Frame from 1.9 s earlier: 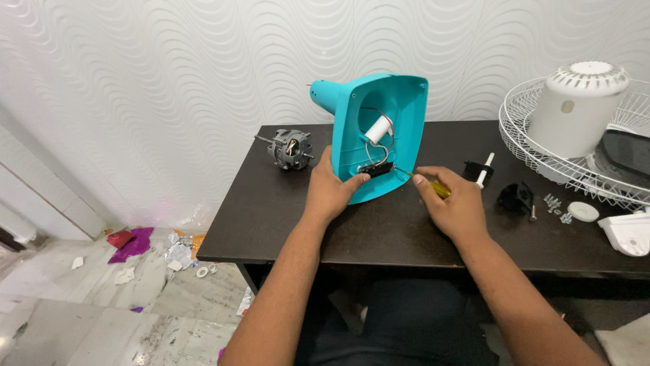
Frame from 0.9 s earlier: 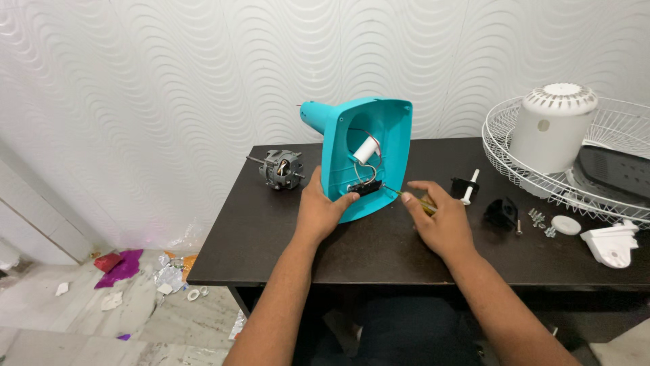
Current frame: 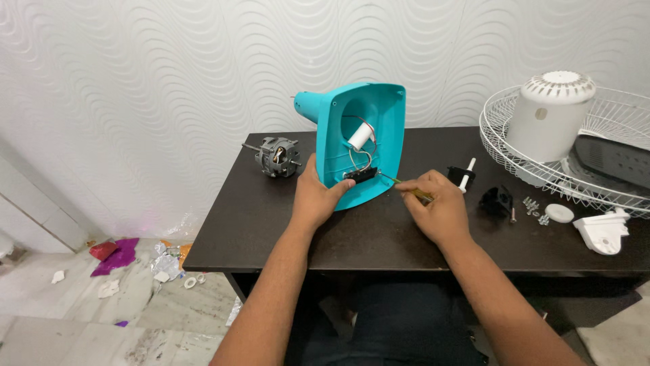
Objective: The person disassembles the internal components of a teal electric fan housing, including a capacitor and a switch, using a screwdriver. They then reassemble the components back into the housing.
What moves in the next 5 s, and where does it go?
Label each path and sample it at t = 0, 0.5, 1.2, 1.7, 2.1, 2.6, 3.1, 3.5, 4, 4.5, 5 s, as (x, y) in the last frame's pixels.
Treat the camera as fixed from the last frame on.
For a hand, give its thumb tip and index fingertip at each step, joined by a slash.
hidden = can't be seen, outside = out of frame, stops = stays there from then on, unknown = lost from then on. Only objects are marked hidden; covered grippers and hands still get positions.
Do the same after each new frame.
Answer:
teal fan base housing: (359, 140) (359, 142) (358, 142) (360, 142) (367, 144) (375, 145) (381, 147) (385, 148) (384, 149) (379, 148) (374, 147)
yellow screwdriver: (409, 187) (409, 188) (408, 189) (428, 179) (409, 196) (417, 198) stops
black switch with white push buttons: (362, 175) (361, 177) (361, 176) (362, 178) (367, 180) (371, 182) (377, 184) (378, 186) (378, 186) stops
small silver screw: (380, 173) (379, 175) (379, 174) (381, 174) (386, 178) (392, 181) (396, 185) (397, 188) (397, 187) (399, 185) (418, 176)
white cylindrical capacitor: (361, 135) (361, 138) (360, 137) (362, 138) (368, 140) (375, 142) (381, 145) (385, 147) (383, 147) (379, 145) (376, 143)
left hand: (353, 184)/(333, 158) (353, 185)/(332, 160) (352, 184)/(332, 160) (353, 185)/(333, 160) (356, 188)/(336, 160) (361, 189)/(342, 160) (364, 192)/(348, 161) (365, 194)/(349, 161) (365, 192)/(349, 161) (363, 191)/(345, 159) (361, 189)/(343, 157)
right hand: (404, 192)/(401, 182) (404, 190)/(402, 179) (402, 191)/(403, 181) (428, 177)/(423, 172) (408, 193)/(406, 187) (392, 189)/(399, 181) (396, 190)/(399, 185) (399, 189)/(402, 187) (401, 190)/(404, 188) (402, 190)/(406, 188) (418, 181)/(420, 174)

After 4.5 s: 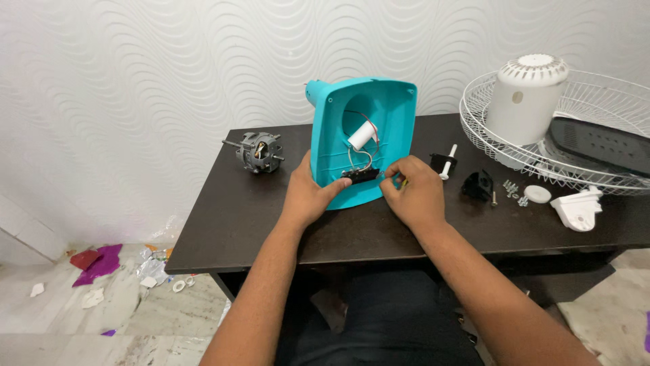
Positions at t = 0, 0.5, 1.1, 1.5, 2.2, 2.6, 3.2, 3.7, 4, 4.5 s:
teal fan base housing: (362, 138) (357, 138) (356, 138) (354, 140) (351, 143) stops
small silver screw: (383, 175) (401, 165) (475, 177) (524, 208) (521, 213) (520, 210) (519, 207) (519, 206) (516, 204) hidden
right hand: (386, 179)/(390, 177) (401, 170)/(403, 163) (476, 176)/(481, 177) (526, 211)/(534, 208) (523, 228)/(533, 218) (518, 227)/(521, 214) (518, 220)/(521, 210) (518, 220)/(519, 210) (499, 218)/(500, 210) (376, 149)/(380, 140)

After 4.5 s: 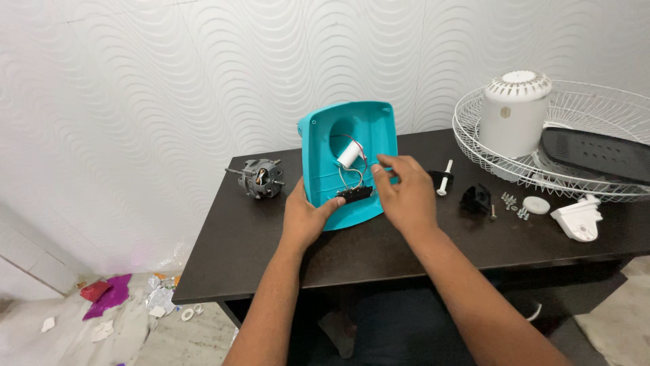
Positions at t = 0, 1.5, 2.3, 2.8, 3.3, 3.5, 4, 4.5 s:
left hand: (342, 201)/(324, 175) (338, 190)/(324, 179) (322, 193)/(314, 178) (319, 194)/(314, 177) (315, 193)/(310, 176) (315, 193)/(310, 178) stops
right hand: (376, 169)/(380, 160) (354, 210)/(356, 170) (351, 211)/(350, 171) (354, 213)/(359, 168) (359, 209)/(360, 190) (359, 208)/(361, 189) (359, 209)/(362, 186) (367, 201)/(370, 185)

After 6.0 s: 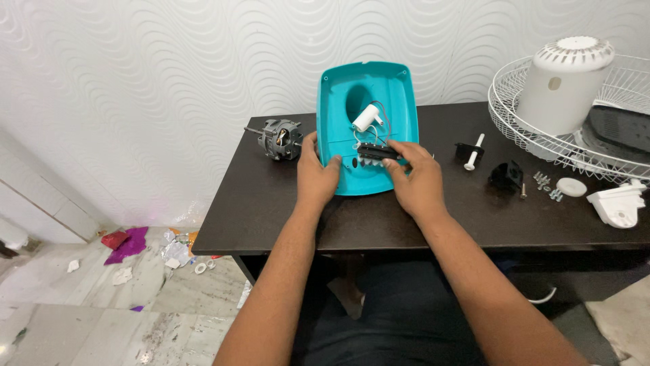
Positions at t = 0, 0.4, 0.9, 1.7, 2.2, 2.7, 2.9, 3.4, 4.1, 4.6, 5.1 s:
teal fan base housing: (367, 127) (355, 118) stops
white cylindrical capacitor: (366, 118) (363, 118) (353, 116) (349, 117) (349, 116) (350, 118) (350, 118) stops
left hand: (337, 155)/(320, 133) (353, 159)/(336, 130) (368, 155)/(359, 140) (362, 161)/(359, 144) (370, 164)/(360, 144) (370, 168)/(359, 145) (370, 169)/(359, 144) (369, 167)/(364, 146) (370, 173)/(363, 142) (371, 170)/(360, 146) (360, 172)/(358, 137)
right hand: (385, 163)/(388, 142) (400, 149)/(388, 146) (405, 141)/(393, 159) (394, 155)/(381, 151) (385, 165)/(383, 148) (380, 168)/(386, 148) (380, 168)/(386, 149) (377, 171)/(389, 140) (381, 172)/(386, 142) (380, 171)/(384, 148) (391, 171)/(385, 137)

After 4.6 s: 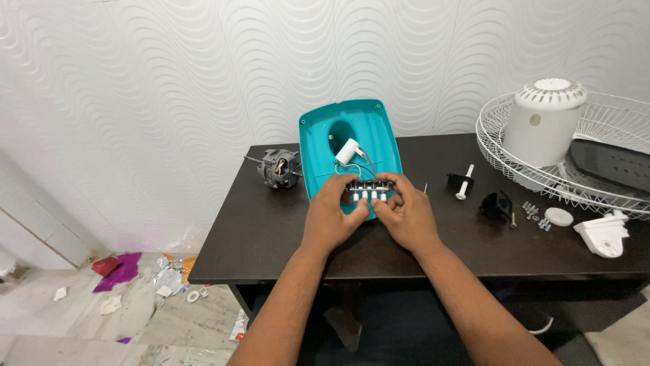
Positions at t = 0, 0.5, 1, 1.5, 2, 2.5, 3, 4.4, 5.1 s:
right hand: (375, 202)/(378, 180) (385, 202)/(379, 169) (383, 200)/(380, 170) (374, 203)/(380, 171) (378, 199)/(382, 168) (389, 198)/(384, 166) (374, 205)/(381, 169) stops

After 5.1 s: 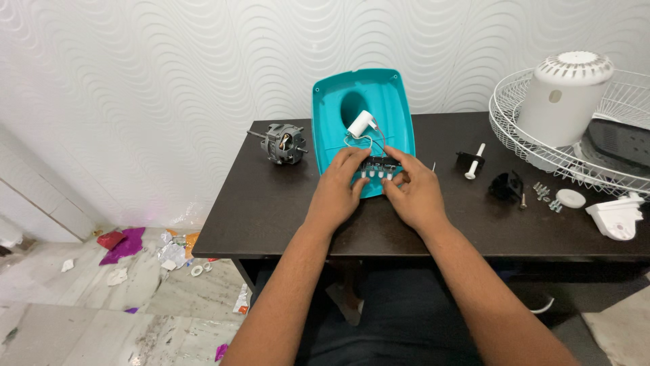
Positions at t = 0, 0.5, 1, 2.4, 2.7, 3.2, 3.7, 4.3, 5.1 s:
right hand: (384, 182)/(386, 148) (391, 183)/(389, 142) (397, 177)/(395, 141) (395, 179)/(395, 140) (397, 179)/(396, 141) (398, 179)/(396, 141) (392, 176)/(390, 148) (385, 173)/(392, 147) (381, 172)/(391, 143)

